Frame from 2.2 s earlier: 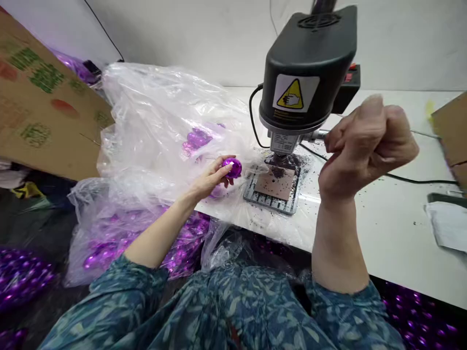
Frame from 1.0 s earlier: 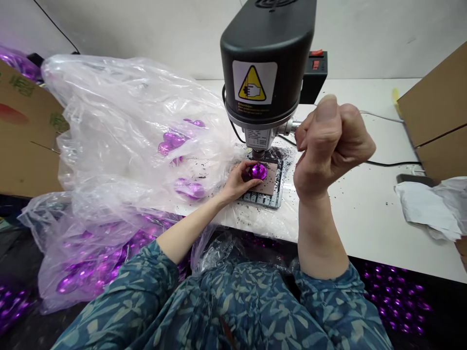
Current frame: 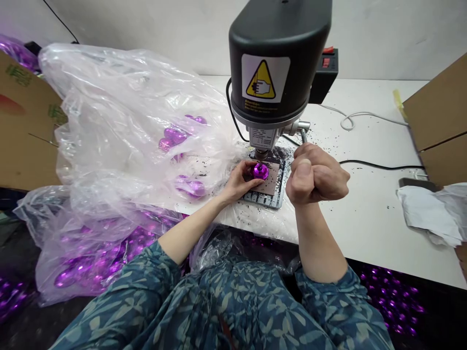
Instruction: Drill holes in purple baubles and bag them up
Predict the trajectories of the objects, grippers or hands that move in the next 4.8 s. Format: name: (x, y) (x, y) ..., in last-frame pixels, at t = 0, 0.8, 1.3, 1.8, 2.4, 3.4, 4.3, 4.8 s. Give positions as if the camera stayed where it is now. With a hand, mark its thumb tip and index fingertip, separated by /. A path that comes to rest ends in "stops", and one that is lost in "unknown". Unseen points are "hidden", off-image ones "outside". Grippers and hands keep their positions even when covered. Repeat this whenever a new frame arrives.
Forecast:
purple bauble: (260, 172) (262, 250) hidden hidden hidden hidden hidden hidden
purple bauble: hidden hidden hidden (195, 157) (245, 169) (261, 173) (261, 172) (256, 175)
drill press lever: (304, 137) (300, 136) (296, 128) (298, 129) (303, 129) (308, 128) (303, 138) (302, 130)
left hand: (265, 180)/(257, 165) (255, 258)/(266, 258) (204, 160)/(205, 157) (202, 159)/(197, 161) (245, 170)/(239, 161) (265, 181)/(259, 167) (265, 179)/(256, 166) (262, 183)/(251, 170)
right hand: (293, 154)/(299, 179) (355, 64)/(328, 139) (344, 86)/(328, 142) (345, 90)/(330, 154) (346, 95)/(329, 149) (343, 100)/(317, 150) (300, 162)/(299, 179) (345, 71)/(330, 138)

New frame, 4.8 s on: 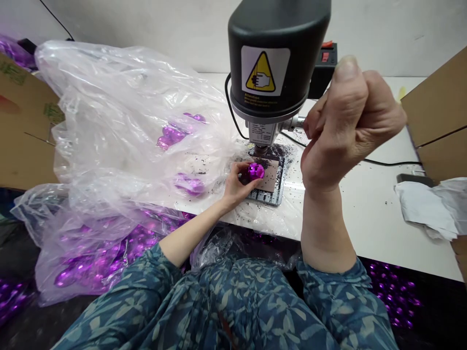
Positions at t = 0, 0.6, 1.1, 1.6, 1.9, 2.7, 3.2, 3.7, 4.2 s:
purple bauble: hidden hidden hidden (204, 153) (215, 167) (246, 163) (255, 164) (259, 166) (261, 168)
left hand: (262, 180)/(251, 167) (245, 208)/(248, 207) unknown
right hand: (347, 60)/(331, 130) (349, 68)/(329, 131) (349, 79)/(332, 145) (347, 79)/(325, 143) (349, 84)/(326, 146) (342, 101)/(324, 150) (332, 107)/(322, 154) (331, 118)/(305, 152) (364, 20)/(337, 123)

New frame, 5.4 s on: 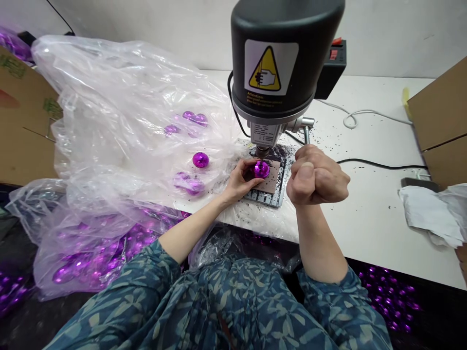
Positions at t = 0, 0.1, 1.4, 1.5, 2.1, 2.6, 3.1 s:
purple bauble: (201, 159) (201, 159) (209, 162) (220, 169) (260, 169) (265, 170) (264, 170)
drill press lever: (307, 136) (308, 129) (306, 125) (307, 125) (318, 124) (316, 123) (310, 132)
left hand: (264, 180)/(256, 163) (265, 179)/(257, 162) (215, 159)/(213, 149) (220, 160)/(222, 153) (256, 169)/(254, 157) (266, 176)/(260, 162) (266, 176)/(260, 164)
right hand: (304, 161)/(307, 185) (324, 133)/(313, 174) (371, 63)/(335, 142) (364, 73)/(328, 140) unknown

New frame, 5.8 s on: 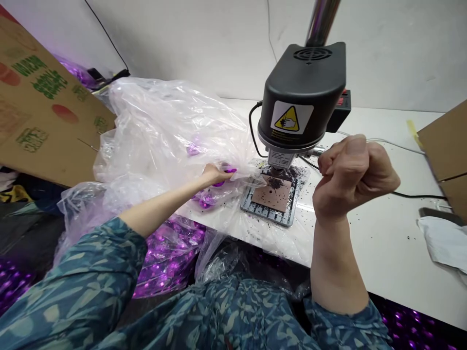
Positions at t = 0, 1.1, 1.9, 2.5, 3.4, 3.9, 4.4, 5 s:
purple bauble: (229, 170) (261, 187) (266, 189) (272, 187) (273, 189) (273, 189) (273, 189) (266, 204)
drill press lever: (319, 153) (322, 155) (327, 158) (328, 156) (323, 156) (320, 158) (319, 161) (321, 162)
left hand: (235, 167)/(230, 161) (264, 195)/(262, 179) (267, 196)/(270, 179) (275, 195)/(271, 180) (277, 197)/(272, 181) (277, 197)/(272, 181) (277, 197)/(272, 181) (273, 214)/(267, 197)
right hand: (355, 139)/(333, 173) (336, 145)/(317, 170) (353, 152)/(336, 185) (358, 154)/(340, 185) (351, 142)/(341, 185) (306, 168)/(307, 191) (309, 178)/(314, 197) (364, 112)/(343, 152)

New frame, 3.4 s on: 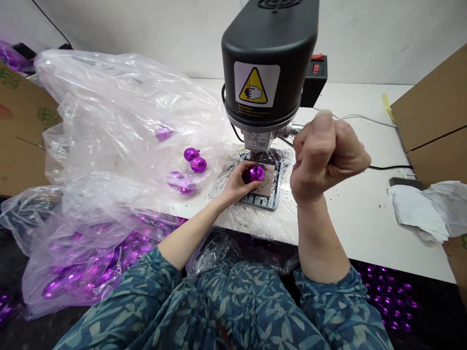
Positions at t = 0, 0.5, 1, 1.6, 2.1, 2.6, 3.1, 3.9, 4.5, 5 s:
purple bauble: (257, 174) (257, 174) (257, 174) (250, 190) hidden hidden hidden hidden hidden hidden
purple bauble: (198, 164) (198, 164) (198, 164) (198, 164) (198, 164) (200, 169) (244, 171) (257, 174) stops
drill press lever: (296, 130) (297, 135) (296, 138) (295, 137) (288, 134) (291, 133) (296, 132) (297, 131) (296, 136) (296, 140)
left hand: (262, 182)/(256, 166) (261, 181)/(255, 166) (262, 181)/(256, 166) (258, 199)/(251, 183) (236, 207)/(239, 200) (212, 163)/(213, 153) (245, 167)/(244, 158) (261, 180)/(256, 165) stops
right hand: (324, 108)/(318, 161) (282, 147)/(287, 172) (286, 157)/(294, 178) (336, 63)/(318, 123) (342, 60)/(324, 135) (335, 82)/(320, 144) (334, 93)/(318, 141) (329, 110)/(317, 157) (300, 156)/(297, 179) (280, 160)/(288, 181)

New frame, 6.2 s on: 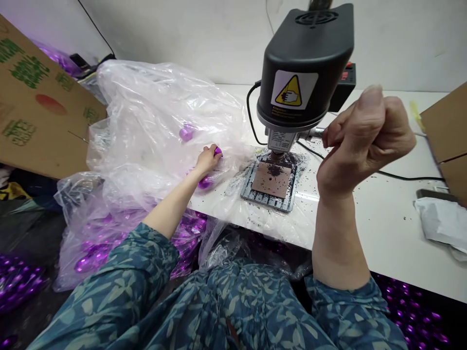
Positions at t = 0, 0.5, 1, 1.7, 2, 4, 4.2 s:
purple bauble: (216, 152) (259, 172) (274, 171) (279, 174) (279, 174) hidden hidden
left hand: (219, 154)/(219, 150) (259, 169)/(259, 160) (272, 179)/(268, 164) (278, 183)/(272, 169) (278, 183)/(270, 169) unknown
right hand: (375, 81)/(353, 145) (369, 97)/(347, 151) (363, 102)/(334, 143) (357, 122)/(344, 166) (335, 142)/(314, 170) (364, 99)/(351, 153) unknown

